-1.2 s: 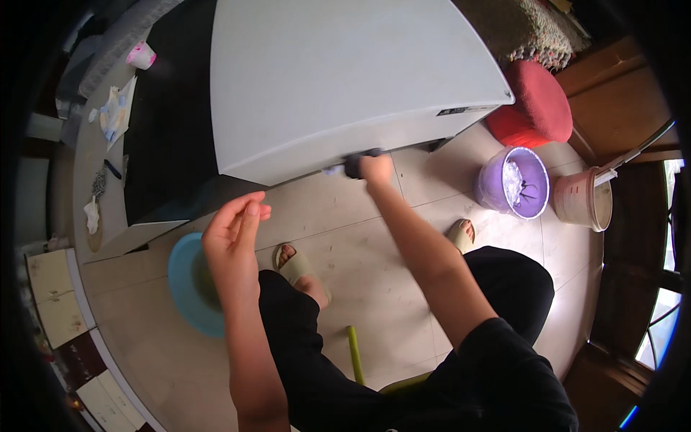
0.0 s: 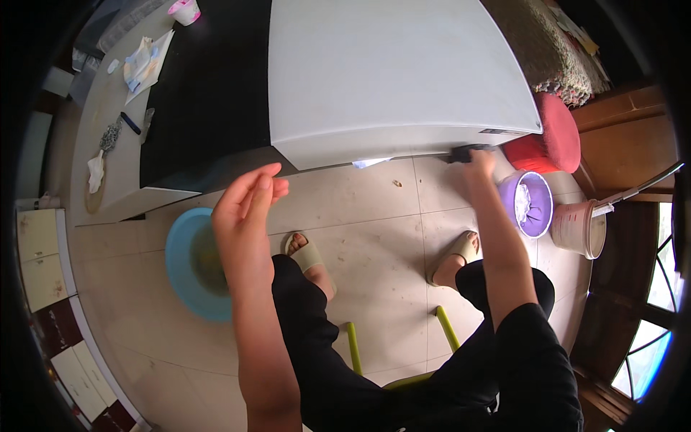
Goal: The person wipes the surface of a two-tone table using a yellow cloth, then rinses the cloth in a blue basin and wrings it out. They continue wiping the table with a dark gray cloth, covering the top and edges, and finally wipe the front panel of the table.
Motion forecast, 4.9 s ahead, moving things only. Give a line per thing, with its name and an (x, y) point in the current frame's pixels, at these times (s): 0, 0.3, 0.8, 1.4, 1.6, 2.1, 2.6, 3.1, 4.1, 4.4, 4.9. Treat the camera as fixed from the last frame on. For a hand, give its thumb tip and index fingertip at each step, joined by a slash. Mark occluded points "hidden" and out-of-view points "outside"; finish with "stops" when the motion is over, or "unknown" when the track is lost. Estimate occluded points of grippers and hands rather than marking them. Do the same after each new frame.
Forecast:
dark gray and yellow cloth: (466, 153) (377, 163) (409, 160) (338, 170) (354, 170) (440, 145) (425, 137) (260, 148) (266, 110) stops
white table drawer: (399, 145) (399, 145) (399, 145) (399, 145) (399, 145) (399, 145) (399, 145) (399, 145) (393, 147) (392, 157) (395, 172)
left hand: (263, 178)/(272, 168) (230, 184)/(240, 174) (252, 172)/(264, 164) (267, 174)/(276, 167) (280, 162)/(291, 156) (282, 166)/(290, 158) (251, 171)/(244, 154) (245, 163)/(229, 148) (274, 145)/(248, 101) stops
right hand: (461, 148)/(467, 139) (382, 172)/(380, 168) (409, 168)/(408, 159) (341, 164)/(344, 157) (361, 165)/(361, 160) (444, 140)/(443, 139) (440, 127)/(428, 130) (422, 162)/(412, 159) (409, 162)/(393, 158) (406, 165)/(392, 163) (395, 184)/(394, 169)

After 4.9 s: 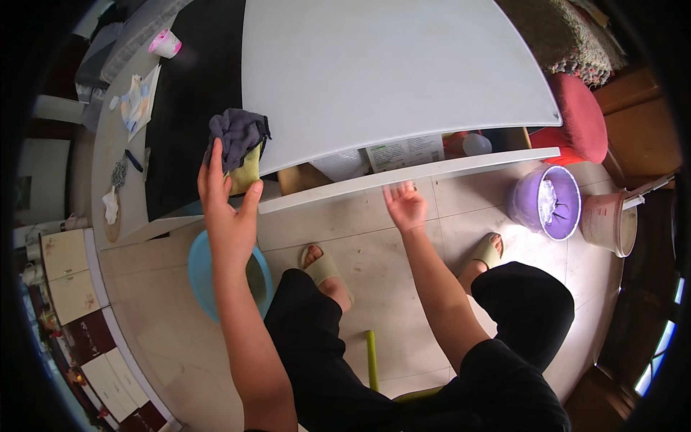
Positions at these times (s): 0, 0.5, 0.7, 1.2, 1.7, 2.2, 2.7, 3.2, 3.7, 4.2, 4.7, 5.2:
dark gray and yellow cloth: (239, 146) (239, 145) (240, 145) (244, 148) (290, 155) (335, 132) (513, 116) (271, 139) (495, 67) (409, 104) (499, 133) (467, 151)
white table drawer: (404, 178) (406, 161) (408, 157) (410, 151) stops
left hand: (257, 180)/(222, 141) (258, 179)/(223, 138) (258, 181)/(224, 141) (239, 175)/(229, 159) (267, 197)/(224, 158) (237, 195)/(234, 176) (219, 203)/(220, 186) (210, 201)/(213, 185) (221, 193)/(225, 178) (202, 203)/(208, 190) (199, 217)/(204, 203) (209, 213)/(214, 200)
right hand: (406, 191)/(404, 174) (427, 162)/(409, 164) (472, 160)/(454, 163) (477, 133)/(455, 146) (293, 144)/(299, 132) (364, 158)/(338, 146) (522, 133)/(518, 122) (264, 179)/(259, 148) (472, 70)/(475, 57) (412, 115)/(401, 101) (500, 127)/(496, 123) (460, 149)/(457, 153)

